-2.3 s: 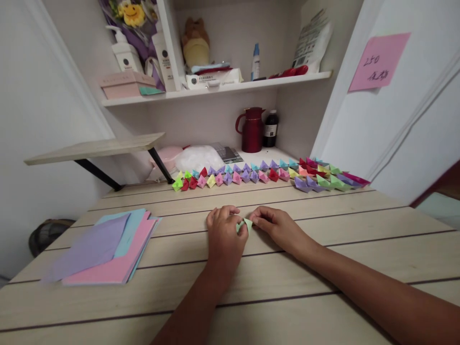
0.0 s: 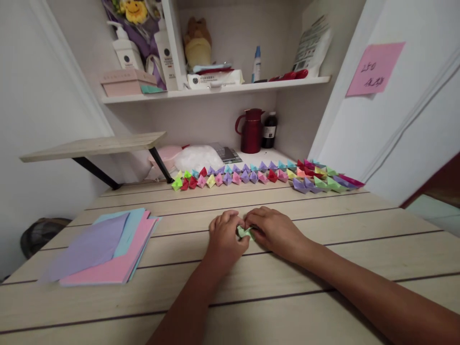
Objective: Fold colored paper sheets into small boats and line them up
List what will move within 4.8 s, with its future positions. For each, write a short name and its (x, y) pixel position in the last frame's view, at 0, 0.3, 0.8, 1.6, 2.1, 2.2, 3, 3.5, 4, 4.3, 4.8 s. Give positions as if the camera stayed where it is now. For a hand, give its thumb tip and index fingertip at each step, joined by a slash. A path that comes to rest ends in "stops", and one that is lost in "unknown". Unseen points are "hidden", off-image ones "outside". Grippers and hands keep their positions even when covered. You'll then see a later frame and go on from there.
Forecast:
light green paper boat: (244, 233) (248, 231) (251, 234) (253, 233) (251, 234) (251, 234) (258, 238) (255, 235) (252, 227) (250, 222) (255, 221)
left hand: (244, 239)/(246, 230) (239, 239)/(250, 226) (240, 241)/(247, 240) (243, 239)/(247, 238) (241, 241)/(244, 236) (242, 240)/(244, 235) (248, 242)/(254, 240) (253, 244)/(253, 236) (243, 231)/(246, 235) (240, 225)/(238, 228) (246, 225)/(243, 229)
right hand: (255, 230)/(247, 229) (256, 227)/(250, 226) (257, 232)/(252, 233) (259, 233)/(249, 229) (259, 235)/(248, 235) (257, 234)/(249, 235) (266, 235)/(253, 236) (260, 228)/(254, 233) (257, 225)/(256, 229) (256, 230)/(257, 229) (257, 223)/(264, 222)

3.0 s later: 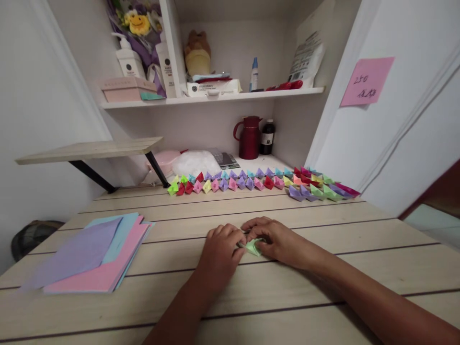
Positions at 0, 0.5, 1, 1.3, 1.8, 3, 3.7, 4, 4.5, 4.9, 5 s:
light green paper boat: (251, 247) (248, 244) (244, 236) (243, 230) (248, 230) (244, 232) (244, 224) (247, 229) (244, 232) stops
left hand: (241, 251)/(246, 249) (246, 253)/(246, 245) (236, 240)/(238, 244) (232, 233)/(230, 237) (239, 233)/(235, 237) (239, 233)/(240, 234) (240, 228)/(238, 230) (244, 231)/(241, 233) (240, 236)/(242, 238) (242, 237)/(237, 235) (242, 236)/(237, 236)
right hand: (259, 244)/(246, 246) (254, 237)/(247, 242) (250, 234)/(249, 238) (248, 239)/(250, 238) (249, 232)/(257, 231) (248, 226)/(243, 212) (250, 228)/(252, 224) (251, 223)/(250, 235) (249, 233)/(244, 218) (249, 232)/(250, 235) (250, 233)/(250, 235)

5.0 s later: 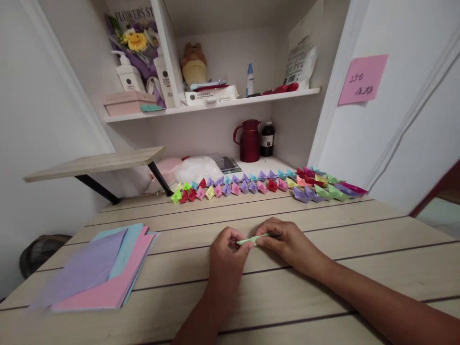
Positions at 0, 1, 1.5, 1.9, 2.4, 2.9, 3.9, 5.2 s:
light green paper boat: (251, 240) (252, 240) (255, 235) (261, 238) (266, 246) (264, 246) (265, 251) (263, 240)
left hand: (249, 244)/(244, 244) (248, 241)/(245, 249) (248, 254)/(247, 231) (246, 253)/(256, 252) (250, 251)/(256, 257) (250, 251)/(256, 258) (255, 251)/(256, 256) (258, 266)/(268, 260)
right hand: (257, 239)/(257, 242) (257, 239)/(257, 243) (263, 243)/(256, 235) (271, 245)/(260, 231) (266, 256)/(261, 249) (269, 250)/(261, 247) (262, 249)/(264, 250) (274, 232)/(267, 230)

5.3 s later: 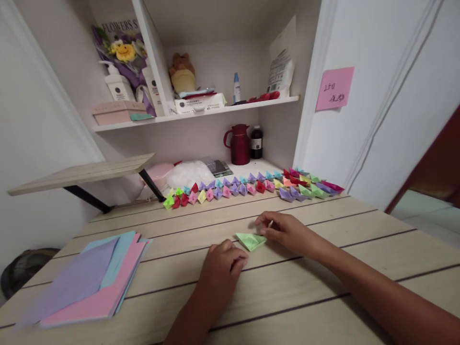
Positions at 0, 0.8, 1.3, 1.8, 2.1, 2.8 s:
light green paper boat: (251, 241) (252, 241) (251, 241) (253, 236) (271, 183) (277, 192)
left hand: (244, 261)/(252, 260) (238, 258)/(244, 243) (239, 259)/(247, 251) (237, 257)/(246, 254) (237, 250)/(244, 254) (238, 245)/(245, 253)
right hand: (263, 232)/(257, 229) (272, 248)/(261, 237) (264, 263)/(260, 248) (262, 244)/(265, 245) (276, 189)/(277, 193) (285, 196)/(283, 200)

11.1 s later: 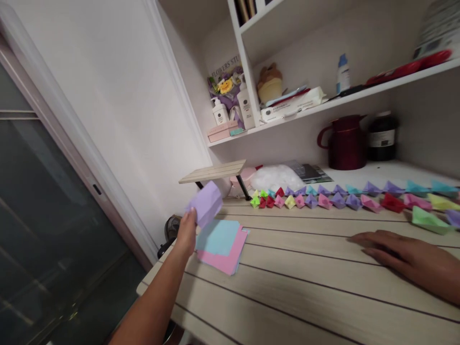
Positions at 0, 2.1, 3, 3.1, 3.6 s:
lavender paper sheet: (205, 204) (367, 256) (345, 246) (342, 245) (359, 263)
left hand: (198, 210)/(201, 207) (275, 225)/(275, 219) (323, 243)/(325, 230) (320, 240)/(321, 228) (329, 249)/(329, 231)
right hand: (367, 253)/(353, 240) (378, 242)/(377, 222) (385, 229)/(365, 214) (382, 236)/(361, 219) (375, 251)/(375, 253)

